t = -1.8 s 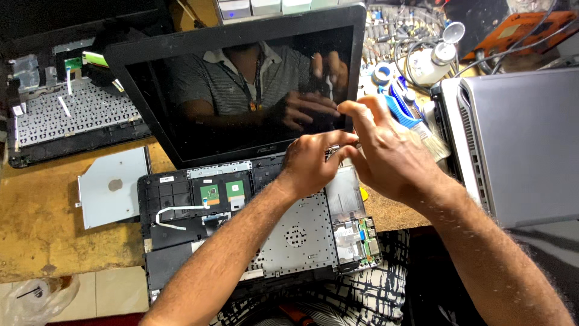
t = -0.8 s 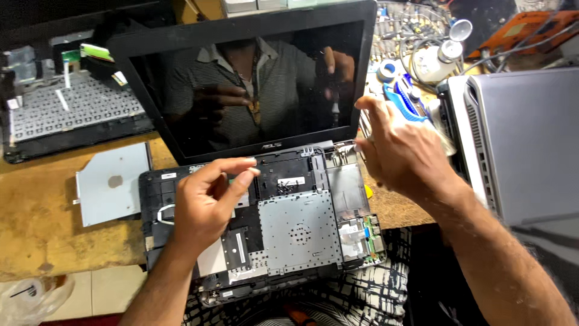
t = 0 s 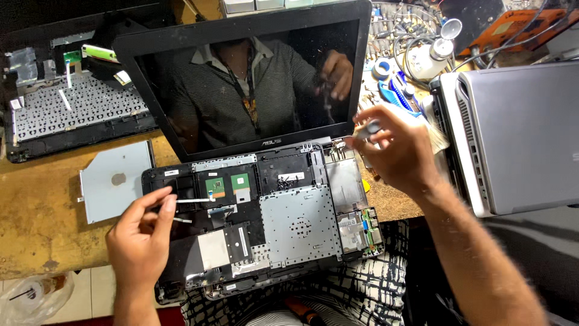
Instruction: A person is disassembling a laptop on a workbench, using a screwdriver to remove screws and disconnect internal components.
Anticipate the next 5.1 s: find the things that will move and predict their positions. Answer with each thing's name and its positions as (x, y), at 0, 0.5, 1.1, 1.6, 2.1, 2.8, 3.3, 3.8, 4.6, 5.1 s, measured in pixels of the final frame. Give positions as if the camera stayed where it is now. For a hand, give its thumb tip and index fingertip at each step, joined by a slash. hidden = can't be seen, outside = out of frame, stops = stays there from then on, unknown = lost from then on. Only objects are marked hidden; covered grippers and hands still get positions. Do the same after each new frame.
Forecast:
black and silver precision screwdriver: (366, 131) (348, 206) (360, 207) (384, 214) (374, 216) (358, 213) (334, 193) (354, 193) (336, 188) (343, 181)
black palmrest panel with metal plate and ribbon cable: (244, 222) (243, 221) (251, 218) (276, 223) (273, 229) (269, 226) stops
left hand: (171, 202)/(167, 192) (162, 233)/(146, 228) (159, 234)/(157, 225) (186, 233)/(184, 224) (189, 245)/(182, 237) (222, 221)/(220, 207) (295, 208)/(296, 204) (300, 199)/(300, 197) (302, 184)/(303, 179) (296, 190)/(299, 186)
right hand: (348, 140)/(358, 122) (330, 218)/(332, 205) (337, 220)/(340, 202) (359, 222)/(365, 214) (349, 222)/(361, 218) (344, 215)/(348, 207) (324, 193)/(329, 191) (344, 206)/(346, 185) (323, 195)/(329, 190) (332, 188)/(334, 183)

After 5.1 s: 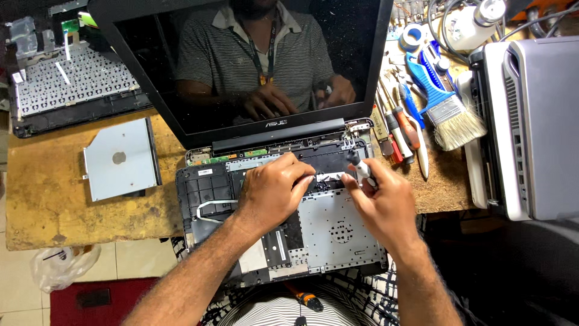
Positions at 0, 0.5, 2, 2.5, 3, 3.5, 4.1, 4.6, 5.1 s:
black and silver precision screwdriver: (363, 170) (391, 181) (381, 182) (396, 187) (404, 213) (401, 215) (396, 212) (391, 211) (402, 169)
left hand: (309, 179)/(312, 175) (315, 183)/(317, 179) (314, 182)/(313, 174) (316, 172)/(315, 176) (332, 205)/(335, 200) (330, 202)/(331, 202) (324, 199)/(325, 197) (320, 191)/(321, 192) (262, 150)/(267, 111)
right hand: (349, 178)/(352, 172) (374, 196)/(386, 166) (370, 199)/(383, 166) (382, 200)/(393, 179) (397, 216)/(450, 201) (394, 222)/(444, 213) (387, 216)/(437, 212) (382, 217)/(427, 213) (395, 183)/(415, 186)

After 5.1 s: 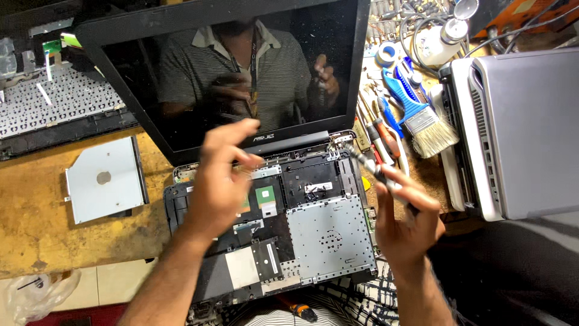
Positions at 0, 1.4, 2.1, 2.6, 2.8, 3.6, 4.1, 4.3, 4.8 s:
black and silver precision screwdriver: (385, 177) (373, 150) (376, 144) (373, 142) (375, 143) (365, 168) (392, 197) (396, 199) (353, 212)
left hand: (250, 164)/(254, 127) (179, 169)/(152, 138) (179, 179)/(153, 148) (182, 180)/(153, 149) (183, 178)/(153, 149) (187, 172)/(146, 143) (312, 183)/(307, 177) (304, 172)/(300, 185) (287, 196)/(284, 196)
right hand: (379, 191)/(397, 193) (369, 152)/(387, 135) (376, 142)/(391, 127) (372, 139)/(384, 132) (372, 141)/(387, 128) (364, 171)/(373, 169) (398, 201)/(406, 198) (403, 202)/(412, 198) (356, 218)/(374, 206)

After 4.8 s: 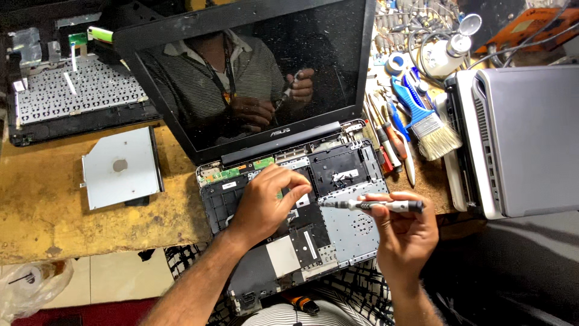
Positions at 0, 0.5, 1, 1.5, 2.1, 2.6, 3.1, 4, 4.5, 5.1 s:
black and silver precision screwdriver: (373, 206) (335, 207) (255, 198) (203, 183) (203, 184) (201, 185) (198, 184) (196, 182) (195, 183) (192, 185)
left hand: (310, 189)/(306, 190) (288, 203)/(289, 196) (230, 181)/(227, 174) (200, 160)/(186, 140) (204, 163)/(190, 141) (202, 162)/(192, 141) (201, 162)/(192, 143) (195, 163)/(191, 144) (198, 162)/(190, 143) (200, 163)/(191, 144)
right hand: (377, 211)/(392, 200) (343, 213)/(368, 204) (269, 216)/(275, 204) (225, 197)/(218, 196) (223, 201)/(214, 198) (211, 204)/(210, 195) (210, 206)/(202, 194) (206, 207)/(207, 204) (209, 204)/(199, 193) (200, 201)/(201, 204)

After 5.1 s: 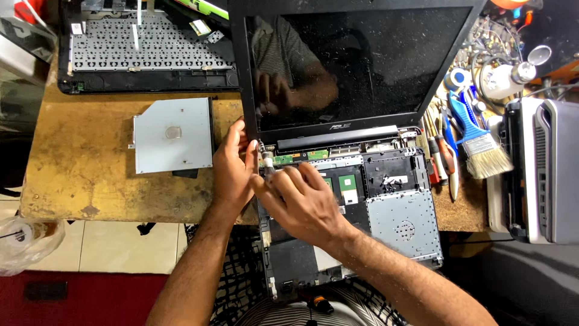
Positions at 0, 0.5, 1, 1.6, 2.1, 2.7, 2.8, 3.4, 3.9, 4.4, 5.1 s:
black and silver precision screwdriver: (269, 164) (276, 164) (278, 161) (442, 227) (476, 227) outside outside outside outside stops
open black ASUS laptop: (340, 129) (338, 130) (335, 130) (333, 131) (324, 131) (324, 130) (324, 129) (330, 130) (333, 131) (336, 130) (351, 130)
left hand: (249, 144)/(244, 123) (251, 142)/(246, 122) (247, 142)/(242, 122) (250, 144)/(238, 124) (242, 144)/(233, 126) (242, 141)/(239, 124) (242, 140)/(234, 126) (243, 140)/(238, 122) (242, 141)/(242, 123) (248, 143)/(243, 127) (377, 221)/(378, 215)
right hand: (263, 182)/(263, 185) (268, 178)/(269, 184) (274, 179)/(274, 184) (442, 231)/(434, 201) (466, 227)/(468, 215) (562, 202)/outside outside outside (388, 169)/(385, 156) (387, 164)/(377, 147) (381, 218)/(393, 192)

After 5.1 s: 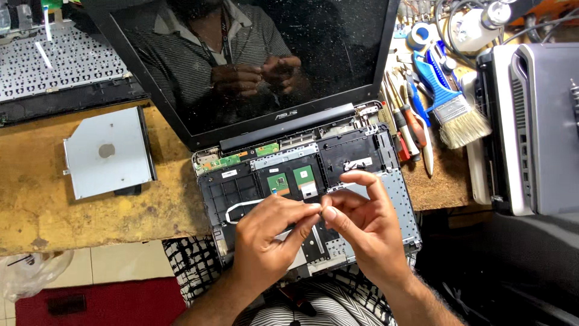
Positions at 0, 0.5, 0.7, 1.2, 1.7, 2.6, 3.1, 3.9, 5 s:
left hand: (319, 219)/(319, 212) (319, 225)/(318, 219) (323, 224)/(322, 219) (323, 219)/(325, 217) (307, 207)/(312, 188) (199, 160)/(159, 126) (196, 159)/(160, 124) (192, 159)/(158, 127) (192, 157)/(162, 122)
right hand: (327, 214)/(341, 182) (333, 226)/(337, 206) (340, 223)/(329, 215) (333, 220)/(334, 215) (355, 165)/(345, 168) (368, 97)/(392, 69) (368, 97)/(395, 61) (366, 101)/(389, 76) (365, 102)/(386, 70)

